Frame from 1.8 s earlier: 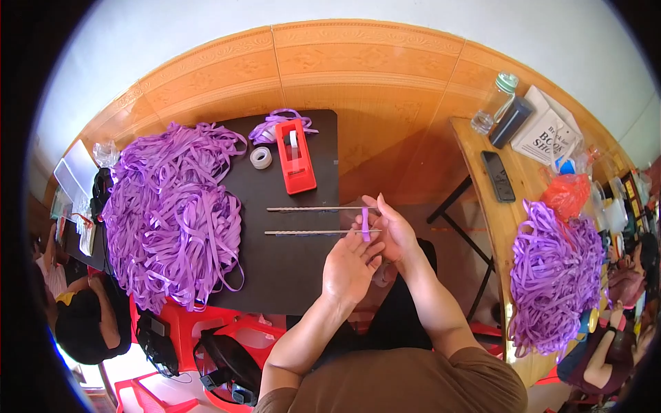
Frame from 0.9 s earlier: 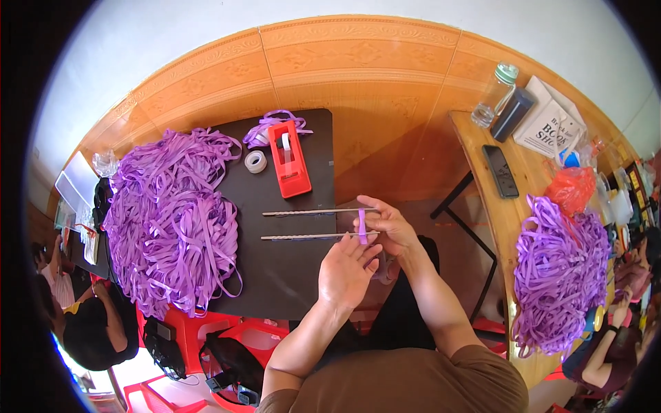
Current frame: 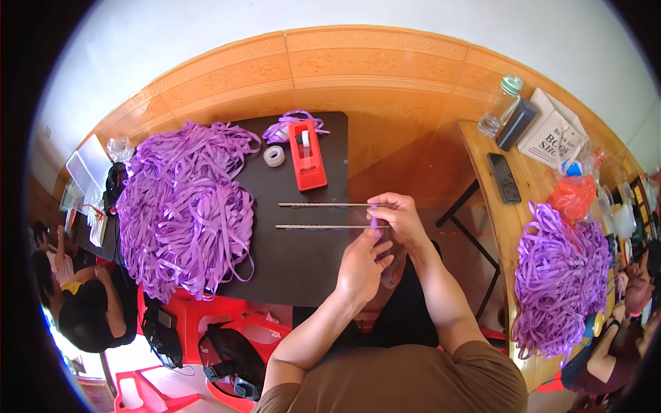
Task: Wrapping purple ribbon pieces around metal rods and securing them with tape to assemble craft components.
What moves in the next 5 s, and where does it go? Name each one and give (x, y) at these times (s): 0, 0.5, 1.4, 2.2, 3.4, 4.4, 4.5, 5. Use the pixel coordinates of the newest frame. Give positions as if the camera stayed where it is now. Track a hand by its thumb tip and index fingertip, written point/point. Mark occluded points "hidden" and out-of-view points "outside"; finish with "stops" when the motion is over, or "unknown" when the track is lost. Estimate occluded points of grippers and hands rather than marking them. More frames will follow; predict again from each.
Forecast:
small coiled purple ribbon: (374, 222) (415, 226) hidden hidden hidden hidden hidden hidden
purple ribbon strip: hidden hidden (345, 259) (389, 278) (358, 238) (376, 264) (387, 283) (390, 298)
left hand: (368, 232)/(380, 229) (363, 311)/(381, 301) (372, 300)/(373, 293) (370, 286)/(377, 269) (281, 205)/(306, 216) (373, 265)/(382, 260) (389, 286)/(396, 280) (390, 296)/(397, 292)
right hand: (372, 209)/(370, 202) (414, 211)/(411, 205) (389, 288)/(380, 284) (410, 275)/(402, 272) (416, 278)/(408, 284) (418, 273)/(417, 258) (397, 277)/(398, 254) (393, 281)/(386, 265)

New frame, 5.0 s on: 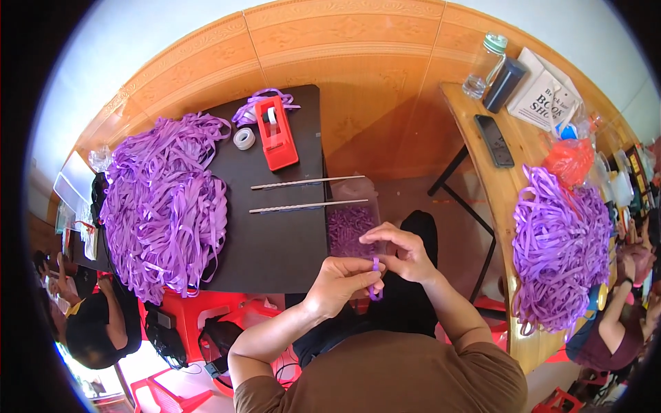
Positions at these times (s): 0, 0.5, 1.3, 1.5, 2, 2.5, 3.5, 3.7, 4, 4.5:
purple ribbon strip: (376, 277) (379, 268) (354, 181) (342, 184) (351, 200) (354, 218) (354, 228) (353, 228) (352, 225) (358, 234)
left hand: (375, 275)/(383, 270) (381, 282)/(387, 271) (360, 206)/(360, 200) (351, 205)/(351, 200) (360, 223)/(361, 218) (360, 253)/(362, 249) (358, 272)/(361, 266) (357, 276)/(362, 270) (354, 278)/(362, 276) (348, 282)/(358, 268)
right hand: (378, 258)/(369, 241) (380, 255)/(375, 247) (357, 164)/(352, 158) (343, 171)/(341, 165) (353, 229)/(350, 228) (364, 281)/(362, 281) (384, 257)/(383, 250) (367, 248)/(357, 238) (361, 259)/(350, 248) (359, 235)/(347, 218)

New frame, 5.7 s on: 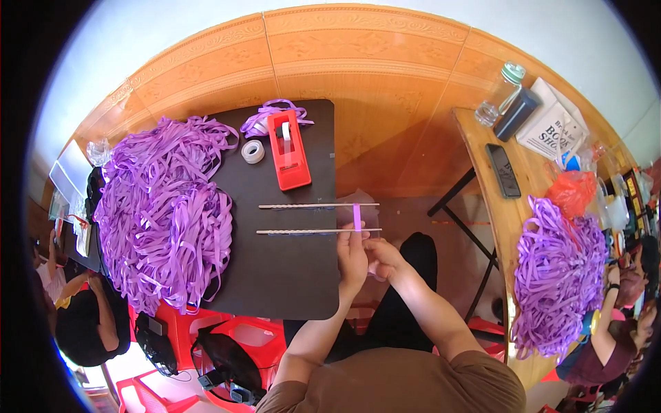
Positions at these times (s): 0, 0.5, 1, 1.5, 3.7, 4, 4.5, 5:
purple ribbon strip: (357, 219) (360, 239) (359, 244) (360, 240) (355, 216) (356, 219) (357, 219) hidden
left hand: (356, 229)/(363, 224) (365, 282)/(371, 278) (359, 292)/(364, 291) (361, 301)/(364, 298) (354, 233)/(362, 221) (344, 238)/(360, 227) (324, 230)/(359, 225) unknown
right hand: (359, 243)/(353, 246) (376, 260)/(375, 258) (359, 269)/(357, 274) (368, 293)/(363, 286) (360, 240)/(356, 242) (359, 238)/(354, 241) (388, 221)/(383, 221) (292, 147)/(298, 157)

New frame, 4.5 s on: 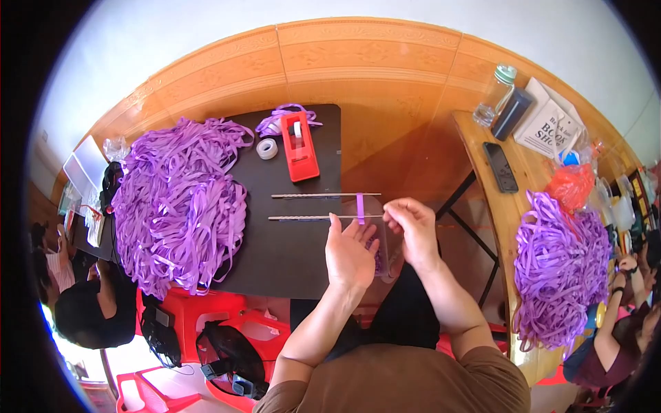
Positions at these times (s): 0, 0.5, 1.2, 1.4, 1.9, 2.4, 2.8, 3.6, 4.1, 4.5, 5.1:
piece of clear tape: hidden hidden (303, 155) (309, 168) (336, 174) (360, 202) (360, 206) (360, 208) (366, 209) hidden hidden
right hand: (388, 209)/(383, 209) (302, 145)/(307, 155) (303, 164)/(304, 168) (310, 171)/(314, 177) (343, 180)/(346, 185) (368, 210)/(372, 211) (362, 209)/(380, 208) (358, 210)/(374, 213) (376, 209)/(374, 213) (356, 212)/(348, 212) (373, 201)/(378, 184)

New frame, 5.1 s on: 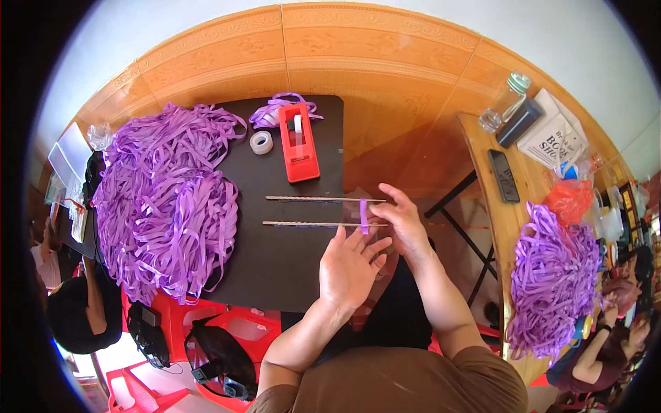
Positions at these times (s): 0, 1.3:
right hand: (376, 207)/(380, 187) (393, 192)/(402, 179)

